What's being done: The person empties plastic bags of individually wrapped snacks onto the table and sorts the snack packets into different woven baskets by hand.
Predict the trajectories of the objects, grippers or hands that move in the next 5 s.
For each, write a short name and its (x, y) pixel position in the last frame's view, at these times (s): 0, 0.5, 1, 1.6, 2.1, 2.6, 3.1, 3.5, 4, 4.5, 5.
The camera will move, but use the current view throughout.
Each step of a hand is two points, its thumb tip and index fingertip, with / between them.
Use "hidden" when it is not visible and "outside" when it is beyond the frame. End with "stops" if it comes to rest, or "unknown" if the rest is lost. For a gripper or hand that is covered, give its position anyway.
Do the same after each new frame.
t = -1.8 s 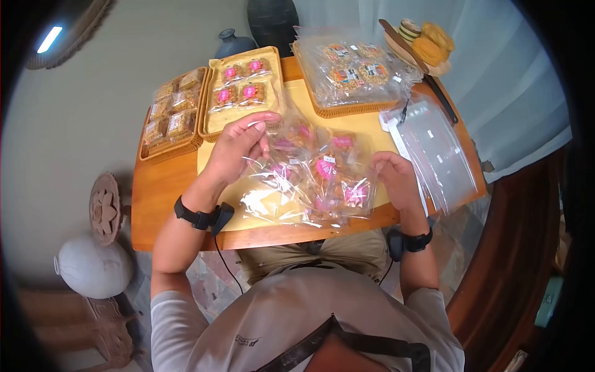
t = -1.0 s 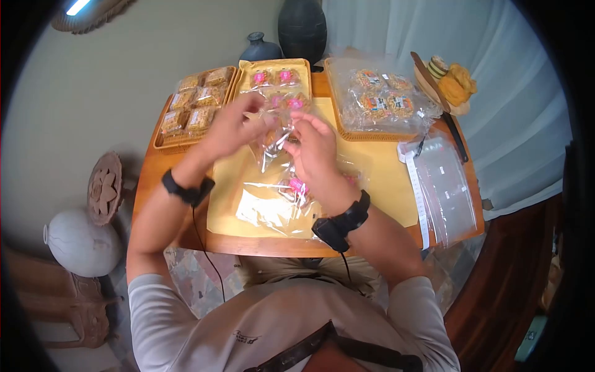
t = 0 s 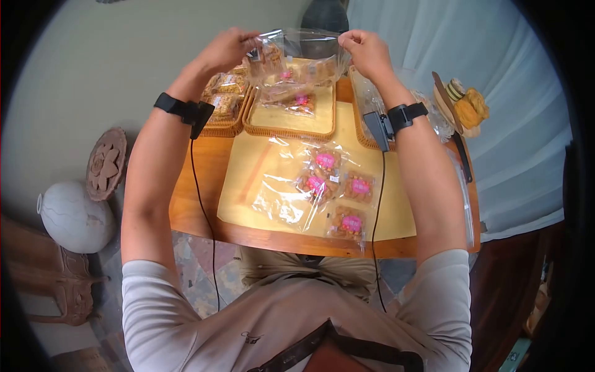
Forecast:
clear plastic bag: (297, 63) (302, 64) (303, 39) (326, 182) (323, 191) (315, 193) (304, 191) (320, 220) (322, 214) (448, 206) (446, 206)
left hand: (259, 40)/(260, 42) (263, 32)/(257, 37) outside (262, 196)/(270, 191) (268, 166)/(265, 177) (267, 157)/(270, 164) (254, 170)/(261, 176) (243, 188)/(257, 194) (275, 176)/(279, 171) (294, 196)/(298, 175) (293, 192)/(296, 184)
right hand: (341, 39)/(340, 42) (348, 26)/(350, 31) outside/(381, 1) (384, 198)/(381, 191) (386, 211)/(382, 204) (392, 212)/(385, 199) (365, 189)/(355, 186) (404, 209)/(392, 204) (387, 212)/(383, 204) (476, 229)/(476, 224) (467, 242)/(474, 235)

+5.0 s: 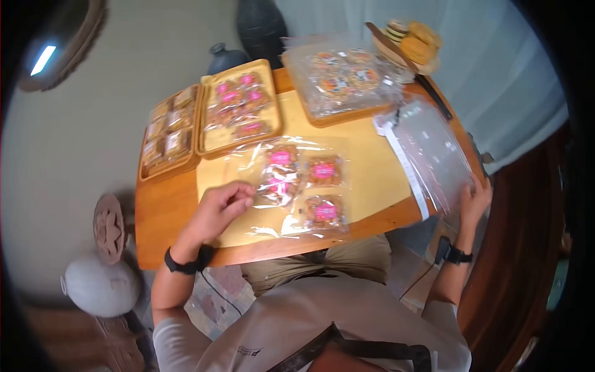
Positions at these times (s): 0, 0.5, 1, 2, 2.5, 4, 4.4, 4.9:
clear plastic bag: (290, 188) (290, 188) (290, 188) (290, 190) (291, 200) (228, 84) (224, 82) (219, 65)
bunch of wrapped snack packets: (302, 183) (302, 183) (302, 183) (301, 183) (296, 195) (220, 104) (223, 99) (227, 107)
left hand: (250, 204)/(252, 194) (234, 111)/(234, 95) (243, 139)/(242, 129) (234, 167)/(235, 164) (251, 180)/(254, 182) (193, 83)/(193, 81) (180, 63)/(186, 64) (180, 44)/(190, 47)
right hand: (468, 185)/(474, 174) (394, 191)/(392, 180) (369, 191)/(369, 180) (336, 208)/(334, 187) (338, 184)/(335, 170) (230, 37)/(233, 43) (246, 64)/(247, 68) (251, 66)/(246, 78)

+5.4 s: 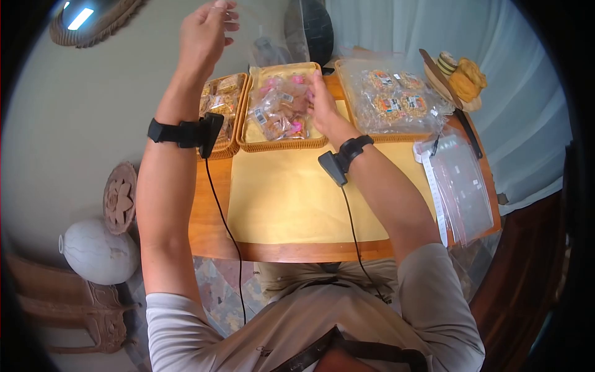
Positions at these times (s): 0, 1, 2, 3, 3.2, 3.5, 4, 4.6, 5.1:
clear plastic bag: (274, 37) (329, 142) (329, 192) (329, 201) (333, 207) (344, 209) (354, 202) (399, 201) (463, 189)
left hand: (224, 5)/(237, 8) (293, 207)/(310, 185) (314, 233)/(319, 240) (289, 167)/(282, 159) (286, 171)/(286, 165) (345, 173)/(350, 166) (336, 190)/(320, 175) (343, 177)/(342, 184) (333, 197)/(331, 195)
right hand: (319, 68)/(298, 80) (366, 129)/(356, 133) (382, 164)/(379, 158) (384, 208)/(382, 191) (387, 205)/(384, 192) (380, 200)/(374, 191) (387, 188)/(378, 181) (434, 204)/(431, 185) (487, 184)/(486, 171)

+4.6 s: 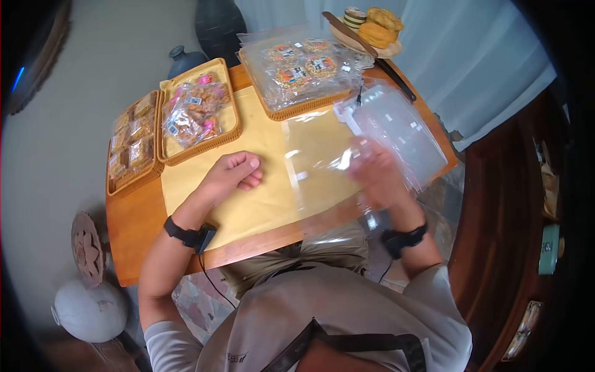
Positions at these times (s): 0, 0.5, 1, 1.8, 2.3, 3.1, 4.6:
clear plastic bag: (330, 167) (403, 136) (400, 139) (395, 133) stops
bunch of wrapped snack packets: (191, 113) (191, 113) (191, 113) (192, 114) (198, 116) (232, 198) (235, 195)
left hand: (258, 161)/(260, 168) (257, 184)/(256, 182) (263, 189)/(257, 179) (181, 109)/(164, 101) (198, 103)/(177, 104) (234, 191)/(231, 170) (176, 120)/(174, 128)
right hand: (363, 159)/(354, 140) (426, 123)/(422, 111) (398, 127)/(395, 109) (230, 129)/(234, 129) stops

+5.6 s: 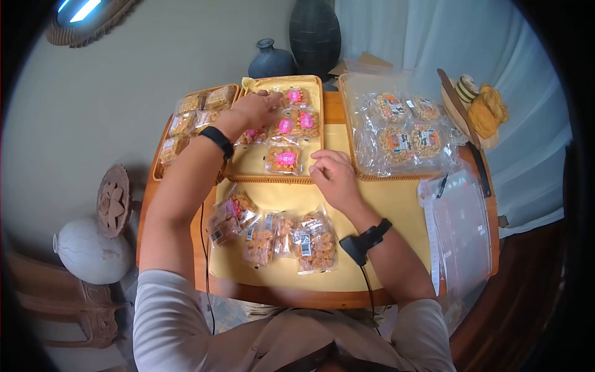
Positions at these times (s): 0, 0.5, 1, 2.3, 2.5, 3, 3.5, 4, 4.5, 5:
pink-label snack packet: (284, 159) (284, 159) (284, 159) (284, 159) (284, 159) (284, 159) (284, 159) (286, 160) (240, 154) (248, 159)
left hand: (274, 111)/(277, 100) (287, 108)/(291, 95) (306, 110)/(296, 110) (301, 85)/(288, 75) (261, 104)/(261, 92) (292, 138)/(291, 117) (251, 143)/(261, 125) (280, 163)/(276, 148) (236, 141)/(236, 144) (249, 121)/(250, 112)

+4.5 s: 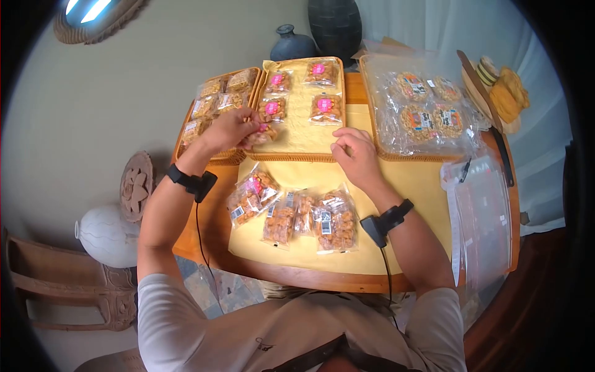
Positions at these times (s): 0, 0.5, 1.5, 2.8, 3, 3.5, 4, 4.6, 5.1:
pink-label snack packet: (261, 132) (269, 137) (269, 137) (269, 137) (269, 137) (310, 135) (317, 136) stops
left hand: (258, 120)/(257, 123) (271, 101)/(271, 93) (298, 112)/(294, 93) (310, 103)/(316, 88) (287, 115)/(280, 106) (305, 134)/(308, 118) (278, 120)/(274, 106) (258, 200)/(259, 178) (242, 206)/(249, 179)

